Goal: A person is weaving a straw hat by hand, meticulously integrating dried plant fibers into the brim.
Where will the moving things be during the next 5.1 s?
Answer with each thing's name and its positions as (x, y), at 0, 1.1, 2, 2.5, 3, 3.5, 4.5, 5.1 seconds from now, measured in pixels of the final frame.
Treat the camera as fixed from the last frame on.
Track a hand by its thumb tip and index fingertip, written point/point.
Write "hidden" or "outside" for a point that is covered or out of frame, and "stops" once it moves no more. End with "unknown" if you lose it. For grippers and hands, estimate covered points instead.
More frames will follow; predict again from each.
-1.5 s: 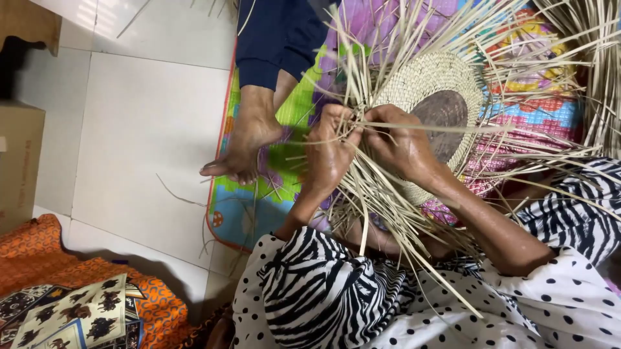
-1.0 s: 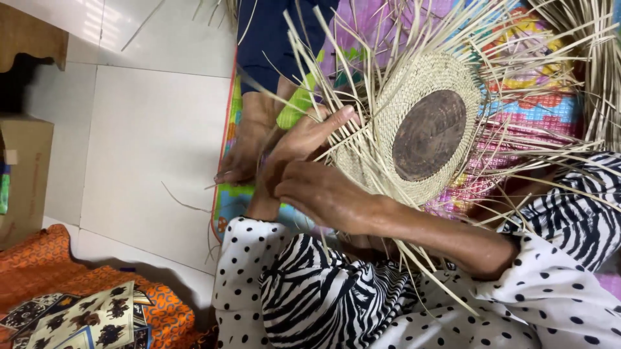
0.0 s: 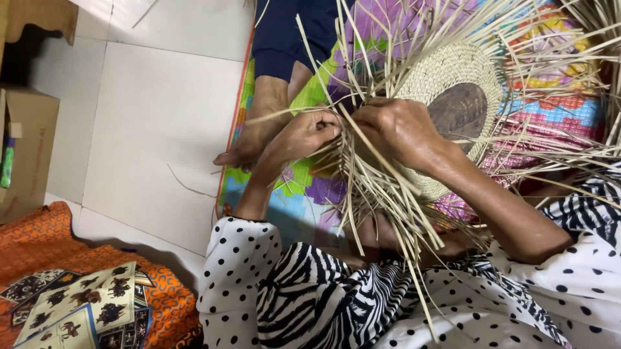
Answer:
left hand: (337, 141)/(344, 140) (341, 133)/(338, 120) (341, 127)/(339, 113) (337, 134)/(342, 129) (342, 129)/(342, 114) (343, 132)/(347, 125) (347, 129)/(347, 114) (349, 130)/(349, 113)
right hand: (361, 124)/(358, 122) (365, 133)/(349, 129) (350, 136)/(347, 141) (346, 126)/(348, 119) (352, 130)/(351, 130) (351, 124)/(352, 121) (366, 124)/(367, 118) (356, 136)/(361, 125)

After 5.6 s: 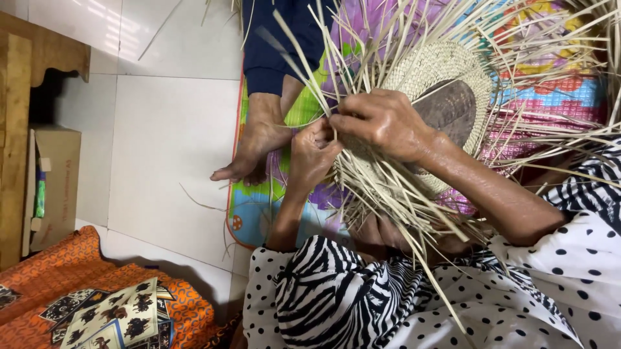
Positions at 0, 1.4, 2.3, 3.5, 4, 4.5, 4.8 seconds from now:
left hand: (347, 140)/(348, 122) (341, 134)/(340, 124) (344, 125)/(344, 124) (346, 128)/(345, 124) (354, 125)/(356, 128) (344, 119)/(337, 139) (346, 131)/(343, 139)
right hand: (337, 125)/(335, 120) (345, 119)/(350, 105) (380, 116)/(381, 109) (383, 143)/(369, 122) (361, 131)/(361, 132) (360, 122)/(358, 125) (347, 83)/(352, 84)

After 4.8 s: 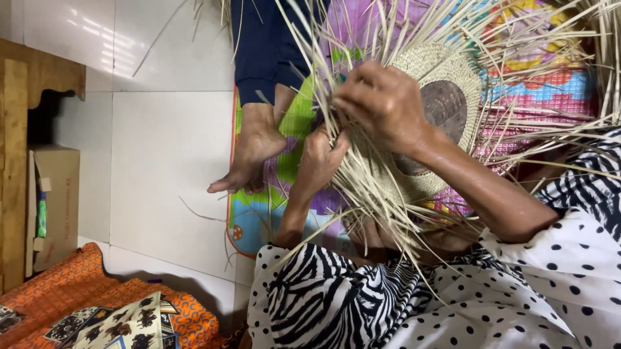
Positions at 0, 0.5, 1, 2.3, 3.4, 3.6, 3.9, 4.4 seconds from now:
left hand: (342, 138)/(339, 145) (348, 129)/(340, 151) (342, 132)/(337, 153) (354, 131)/(353, 124) (350, 130)/(346, 135) (355, 126)/(342, 144) (343, 131)/(330, 148) (355, 130)/(336, 151)
right hand: (337, 91)/(342, 92) (352, 129)/(351, 128) (370, 123)/(372, 113) (368, 111)/(366, 104) (347, 110)/(350, 114) (345, 107)/(348, 94) (371, 116)/(378, 123) (410, 171)/(393, 156)

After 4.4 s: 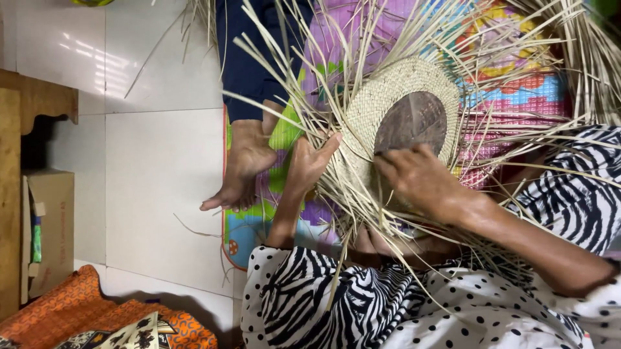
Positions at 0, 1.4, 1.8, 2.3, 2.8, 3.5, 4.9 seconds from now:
left hand: (342, 140)/(326, 162) (347, 140)/(341, 135) (341, 142)/(341, 146) (348, 145)/(342, 150) (312, 155)/(326, 151) (317, 154)/(316, 147) (318, 155)/(314, 146)
right hand: (396, 176)/(379, 163) (376, 106)/(378, 74) (359, 139)/(350, 131) (310, 185)/(308, 186) (289, 191)/(277, 191) (329, 148)/(328, 144) (326, 138)/(329, 135)

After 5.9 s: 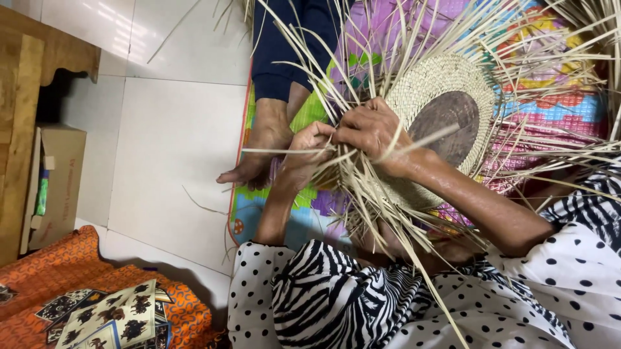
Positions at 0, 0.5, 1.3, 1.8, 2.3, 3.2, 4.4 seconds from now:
left hand: (338, 152)/(336, 133) (338, 143)/(337, 132) (338, 145)/(338, 135) (344, 139)/(341, 129) (343, 141)/(344, 142) (349, 131)/(345, 136) (344, 136)/(345, 138)
right hand: (335, 140)/(337, 139) (341, 116)/(342, 99) (344, 121)/(348, 116) (344, 152)/(351, 149) (343, 135)/(354, 119) (351, 134)/(354, 115) (349, 140)/(349, 137)

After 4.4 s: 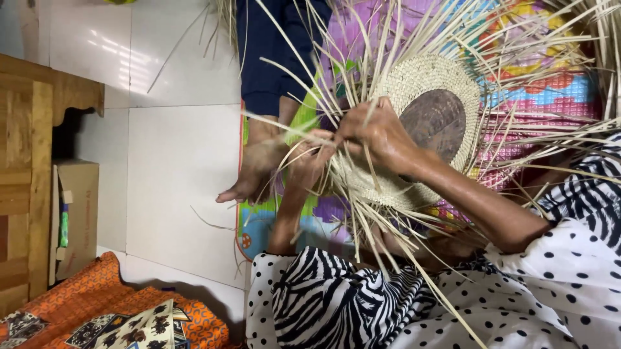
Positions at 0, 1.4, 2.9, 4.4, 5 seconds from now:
left hand: (335, 142)/(336, 144) (336, 144)/(340, 150) (341, 140)/(340, 138) (348, 137)/(346, 140) (346, 137)/(346, 135)
right hand: (341, 145)/(341, 142) (347, 141)/(347, 135) (376, 145)/(374, 120) (356, 152)/(355, 145) (350, 131)/(352, 124)

